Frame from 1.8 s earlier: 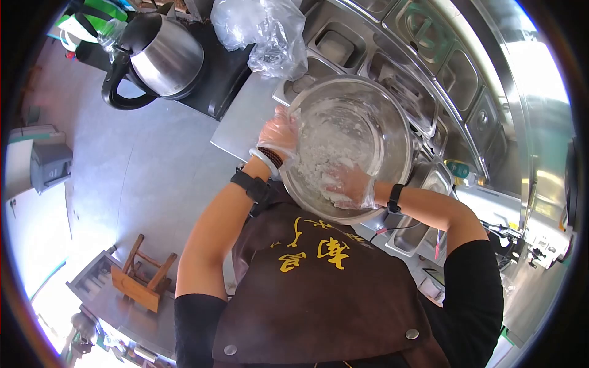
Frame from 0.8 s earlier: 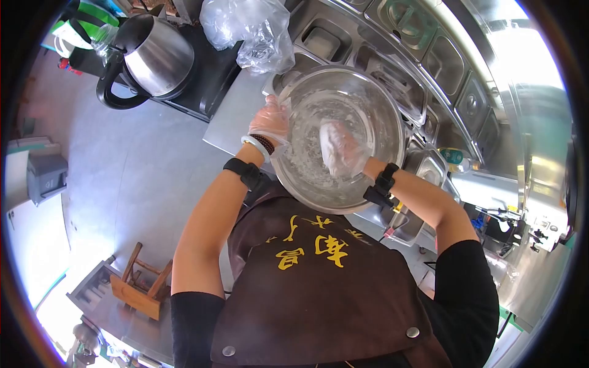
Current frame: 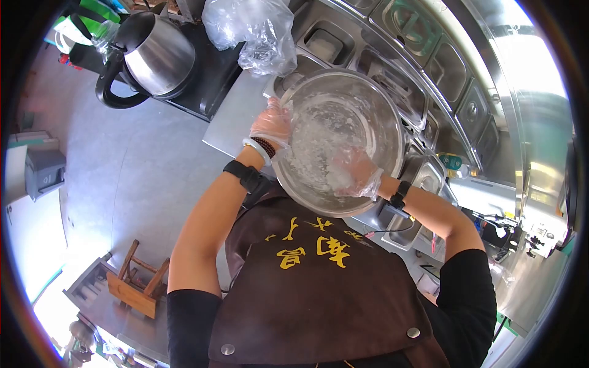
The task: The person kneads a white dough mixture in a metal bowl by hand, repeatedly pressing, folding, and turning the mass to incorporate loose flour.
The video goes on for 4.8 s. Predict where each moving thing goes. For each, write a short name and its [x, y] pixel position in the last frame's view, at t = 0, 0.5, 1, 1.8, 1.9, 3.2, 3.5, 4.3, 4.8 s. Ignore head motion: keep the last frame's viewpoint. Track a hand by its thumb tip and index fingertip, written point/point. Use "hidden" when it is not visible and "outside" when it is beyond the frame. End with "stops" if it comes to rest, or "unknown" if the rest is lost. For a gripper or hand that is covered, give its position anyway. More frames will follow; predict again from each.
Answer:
white dough lump: [341, 175] [331, 174] [313, 157] [315, 170] [313, 170] [320, 141] [330, 144] [306, 152] [343, 141]
right hand: [340, 187]/[334, 157] [329, 194]/[321, 180] [306, 171]/[306, 158] [312, 185]/[300, 164] [310, 183]/[299, 164] [317, 123]/[325, 109] [324, 148]/[316, 132] [301, 164]/[298, 154] [333, 141]/[339, 129]

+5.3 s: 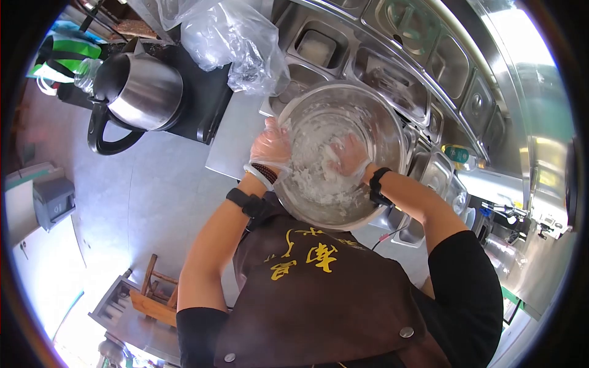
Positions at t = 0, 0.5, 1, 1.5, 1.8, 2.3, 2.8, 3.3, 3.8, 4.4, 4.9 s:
white dough lump: [337, 158] [353, 132] [298, 138] [321, 160] [333, 163] [324, 164] [299, 152] [342, 143] [339, 165] [306, 152] [335, 159]
large metal mixing bowl: [339, 155] [341, 158] [339, 156] [340, 156] [341, 154] [341, 151] [338, 147] stops
left hand: [284, 130]/[271, 123] [282, 130]/[269, 125] [283, 132]/[272, 131] [281, 130]/[268, 125] [282, 129]/[269, 126] [282, 127]/[269, 127] [278, 124]/[268, 121] [275, 117]/[262, 117] stops
right hand: [330, 163]/[332, 145] [358, 122]/[369, 127] [298, 134]/[305, 122] [308, 170]/[311, 149] [337, 179]/[337, 159] [317, 184]/[313, 160] [290, 161]/[289, 142] [331, 145]/[343, 123] [331, 176]/[329, 151] [299, 156]/[298, 142] [326, 169]/[334, 149]

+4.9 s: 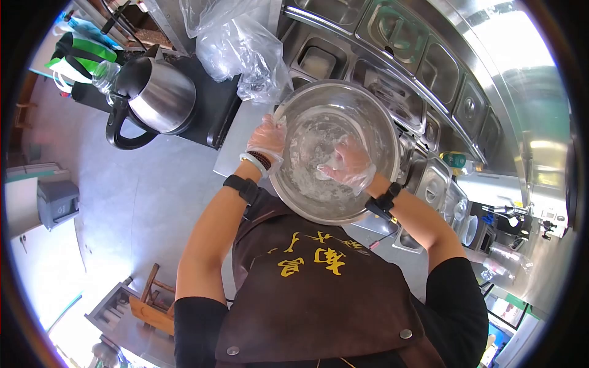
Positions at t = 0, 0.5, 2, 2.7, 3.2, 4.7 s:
white dough lump: [335, 164] [329, 179] [304, 168] [330, 189] stops
right hand: [326, 171]/[334, 153] [330, 192]/[326, 166] [289, 168]/[293, 152] [317, 136]/[321, 131] [313, 146]/[312, 133] [306, 170]/[301, 159]

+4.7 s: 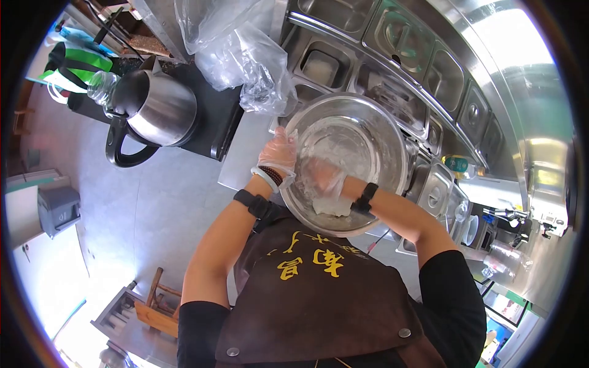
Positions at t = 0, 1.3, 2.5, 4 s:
right hand: [311, 180]/[306, 169] [341, 168]/[343, 162] [314, 141]/[317, 139] [371, 201]/[373, 201]

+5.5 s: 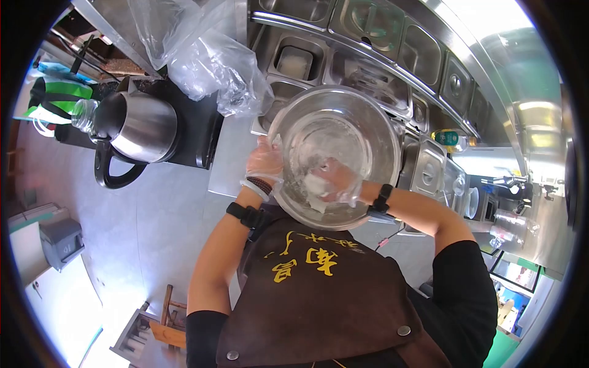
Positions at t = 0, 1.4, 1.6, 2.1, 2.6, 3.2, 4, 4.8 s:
white dough lump: [320, 188] [299, 168] [290, 181] [322, 210] [341, 177] [328, 200] [339, 172] [343, 188]
right hand: [321, 200]/[315, 172] [290, 155]/[285, 154] [279, 162]/[277, 157] [308, 213]/[312, 207] [329, 186]/[331, 166] [327, 219]/[310, 203] [333, 178]/[331, 163] [354, 203]/[333, 191]

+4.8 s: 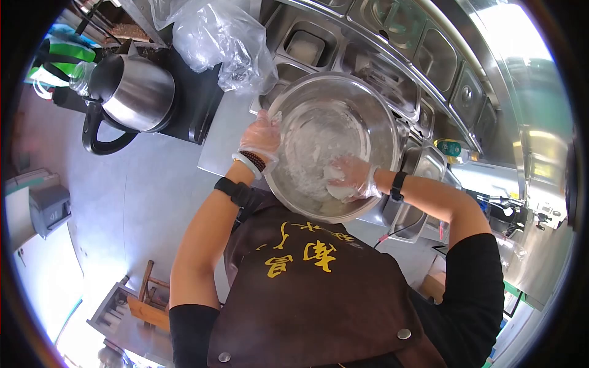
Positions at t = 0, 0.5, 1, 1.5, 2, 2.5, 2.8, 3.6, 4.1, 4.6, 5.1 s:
white dough lump: [339, 181] [330, 180] [328, 153] [320, 160] [311, 150] [338, 165] [330, 175] [315, 151] [327, 182] [318, 183] [328, 135]
right hand: [347, 199]/[328, 183] [339, 180]/[320, 174] [339, 170]/[322, 147] [307, 171]/[313, 141] [297, 150]/[299, 136] [328, 174]/[330, 153] [333, 186]/[328, 158] [307, 162]/[312, 144] [325, 193]/[317, 172] [318, 193]/[307, 183] [318, 137]/[323, 120]

